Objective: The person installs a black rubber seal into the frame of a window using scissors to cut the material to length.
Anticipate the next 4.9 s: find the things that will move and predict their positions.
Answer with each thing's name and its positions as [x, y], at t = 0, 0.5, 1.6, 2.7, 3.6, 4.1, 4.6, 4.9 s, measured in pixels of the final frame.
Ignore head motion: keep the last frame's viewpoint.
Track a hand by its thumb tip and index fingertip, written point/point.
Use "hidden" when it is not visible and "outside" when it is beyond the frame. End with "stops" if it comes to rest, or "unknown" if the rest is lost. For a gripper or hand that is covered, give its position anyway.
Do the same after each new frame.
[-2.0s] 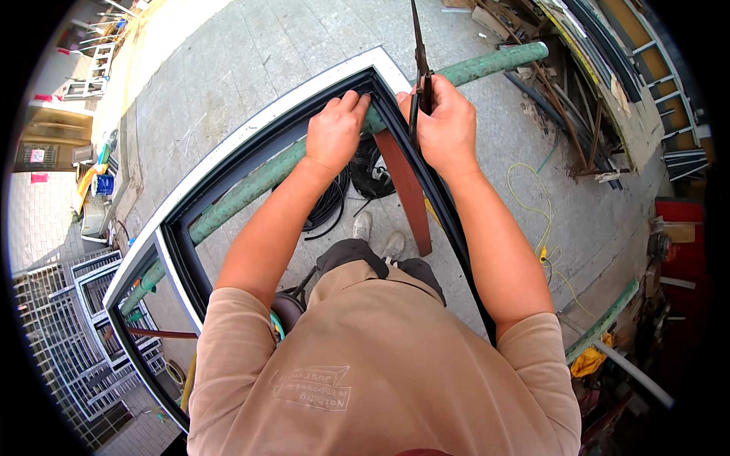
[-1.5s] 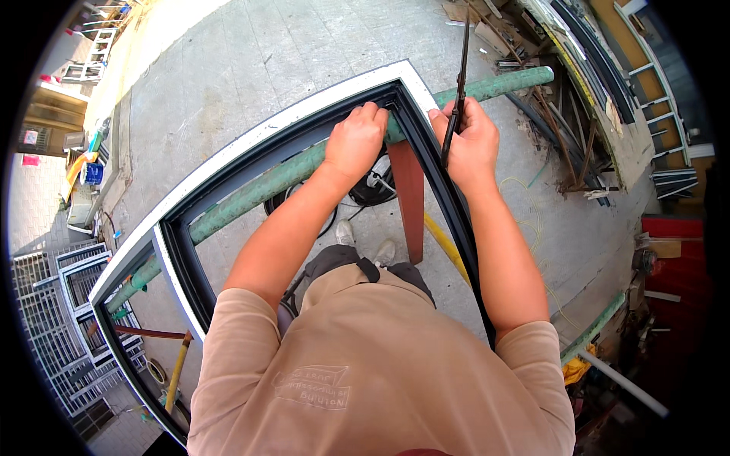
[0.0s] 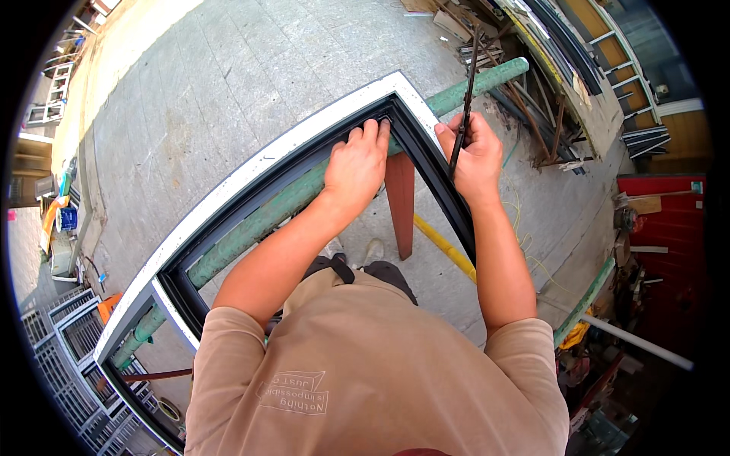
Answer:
large black-handled scissors: [468, 103] [465, 100] [401, 89] [391, 86] stops
black rubber seal strip: hidden hidden hidden hidden [370, 176] [377, 193] [366, 203] [366, 200]
left hand: [373, 153]/[381, 122] [371, 154]/[380, 122] [369, 152]/[375, 129] [376, 154]/[378, 128] [368, 198]/[366, 189] [372, 197]/[368, 194] [360, 172]/[362, 176] [354, 155]/[357, 157]
right hand: [439, 127]/[452, 133] [437, 126]/[448, 132] [418, 105]/[426, 85] [363, 184]/[362, 176] [382, 186]/[372, 177] [384, 204]/[381, 195] [415, 274]/[416, 271] [454, 321]/[455, 317]

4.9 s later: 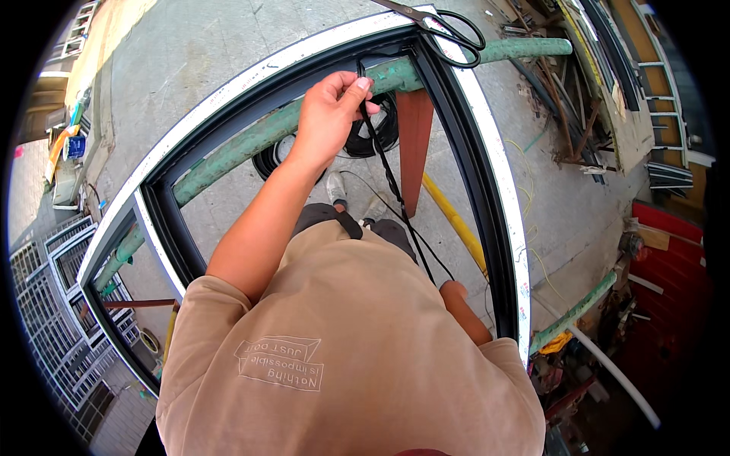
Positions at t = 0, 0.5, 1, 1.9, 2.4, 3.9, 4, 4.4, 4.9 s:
black rubber seal strip: [376, 142] [336, 100] [348, 86] [332, 121] [283, 130] [270, 116] [271, 115] [276, 108] [276, 109]
left hand: [367, 80]/[371, 86] [351, 97]/[345, 90] [341, 96]/[338, 88] [311, 142]/[324, 157] [269, 175]/[270, 172] [196, 165]/[197, 154] [196, 165]/[198, 154] [200, 160]/[204, 151] [199, 160]/[203, 150]
right hand: [444, 293]/[445, 290] [401, 212]/[402, 209] [315, 156]/[324, 142] [334, 106]/[318, 118] [305, 130]/[294, 125] [368, 109]/[368, 89] [371, 99]/[370, 76] [372, 85]/[370, 65] [374, 86]/[370, 66]

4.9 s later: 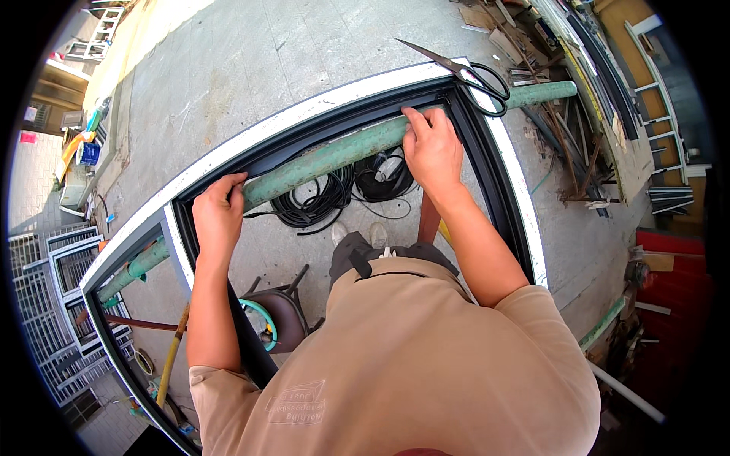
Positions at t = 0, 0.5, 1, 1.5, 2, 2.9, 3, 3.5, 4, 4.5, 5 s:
black rubber seal strip: [319, 144] [323, 143] [324, 142] [318, 143] [317, 145] [303, 154] [301, 154] [303, 153] [303, 152] [297, 152] [290, 158]
right hand: [410, 130]/[408, 111] [417, 131]/[424, 107] [424, 128]/[440, 106] [421, 135]/[423, 105] [412, 144]/[414, 105] [378, 162]/[373, 122] [381, 160]/[373, 120] [402, 150]/[404, 112] [400, 154]/[396, 114] [377, 162]/[369, 127] [357, 163]/[347, 131]

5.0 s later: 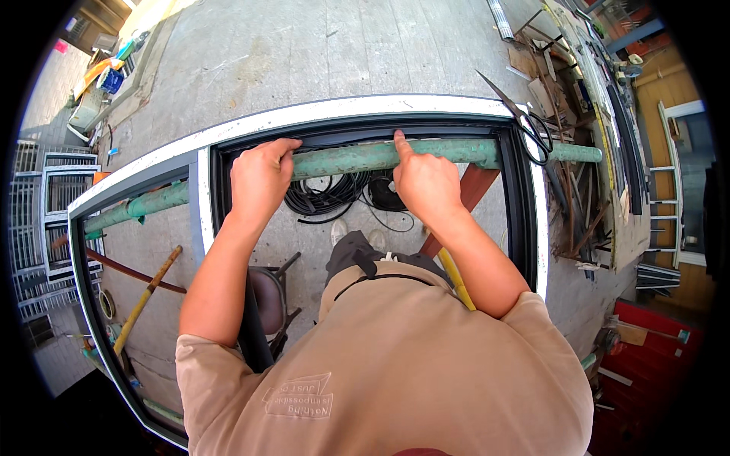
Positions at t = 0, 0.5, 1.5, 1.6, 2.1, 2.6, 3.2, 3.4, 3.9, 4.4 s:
black rubber seal strip: [344, 144] [334, 147] [316, 147] [316, 147] [318, 168] [327, 198] [324, 204] [315, 205] [262, 163] [269, 156]
left hand: [287, 151]/[294, 144] [289, 154]/[296, 146] [293, 154]/[298, 145] [292, 154]/[297, 145] [310, 186]/[310, 197] [333, 245]/[346, 246] [323, 239]/[345, 238] [304, 236]/[322, 242] [240, 175]/[237, 171] [247, 156]/[240, 158]
right hand: [404, 168]/[402, 136] [383, 180]/[383, 137] [349, 184]/[342, 141] [351, 183]/[341, 142] [354, 180]/[344, 139] [354, 180]/[343, 140] [351, 179]/[336, 141] [351, 179]/[337, 141] [354, 180]/[337, 141] [322, 190]/[309, 151]

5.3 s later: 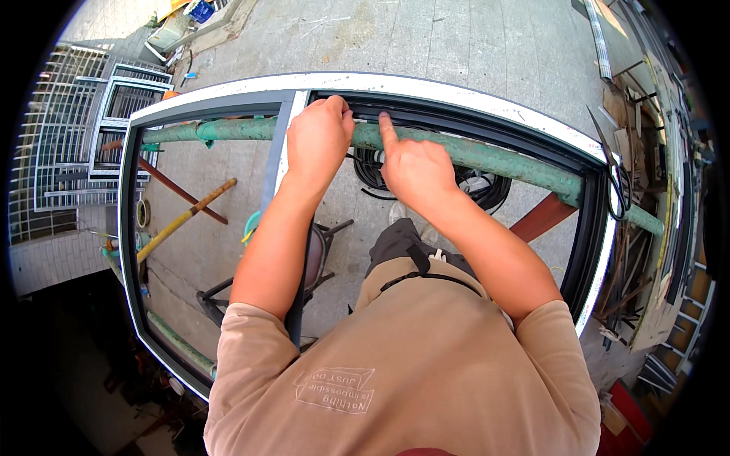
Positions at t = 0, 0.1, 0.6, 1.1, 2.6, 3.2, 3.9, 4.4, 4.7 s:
black rubber seal strip: [363, 116] [363, 116] [359, 117] [364, 116] [375, 120] stops
right hand: [398, 163]/[390, 119] [395, 160]/[389, 120] [381, 158]/[375, 118] [388, 159]/[391, 119] [435, 171]/[446, 126] [449, 177]/[460, 131] [481, 181]/[503, 140] [502, 182]/[523, 148] [511, 185]/[530, 154]

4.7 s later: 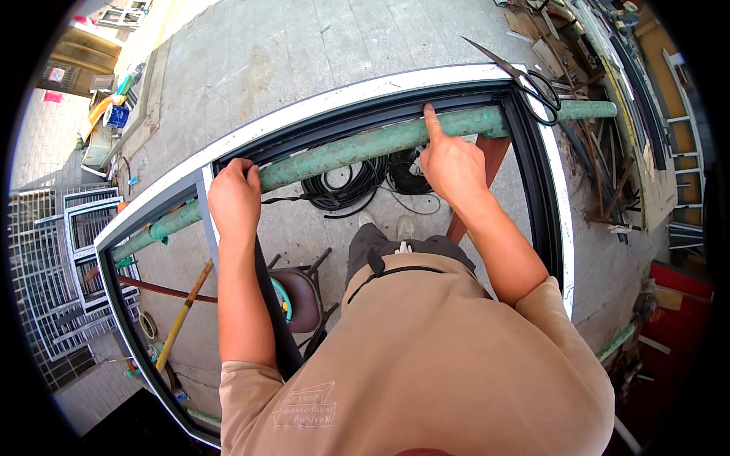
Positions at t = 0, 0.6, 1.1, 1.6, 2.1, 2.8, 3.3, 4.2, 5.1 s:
large black-handled scissors: [516, 74] [516, 74] [516, 74] [516, 74] [516, 74] [516, 74] [516, 74] [516, 81] [311, 221]
black rubber seal strip: [281, 157] [283, 158] [271, 163] [261, 165] [262, 192] [241, 176] [243, 172] [250, 182] [242, 190]
left hand: [252, 168]/[248, 168] [252, 170]/[246, 170] [260, 168]/[253, 169] [260, 174]/[253, 172] [263, 214]/[268, 221] [231, 191]/[227, 191] stops
right hand: [430, 150]/[434, 111] [430, 148]/[436, 113] [305, 187]/[287, 155] [297, 190]/[273, 162] [301, 190]/[273, 164] [296, 191]/[269, 166] [296, 188]/[269, 164] [539, 108]/[543, 96] [309, 219]/[333, 255]

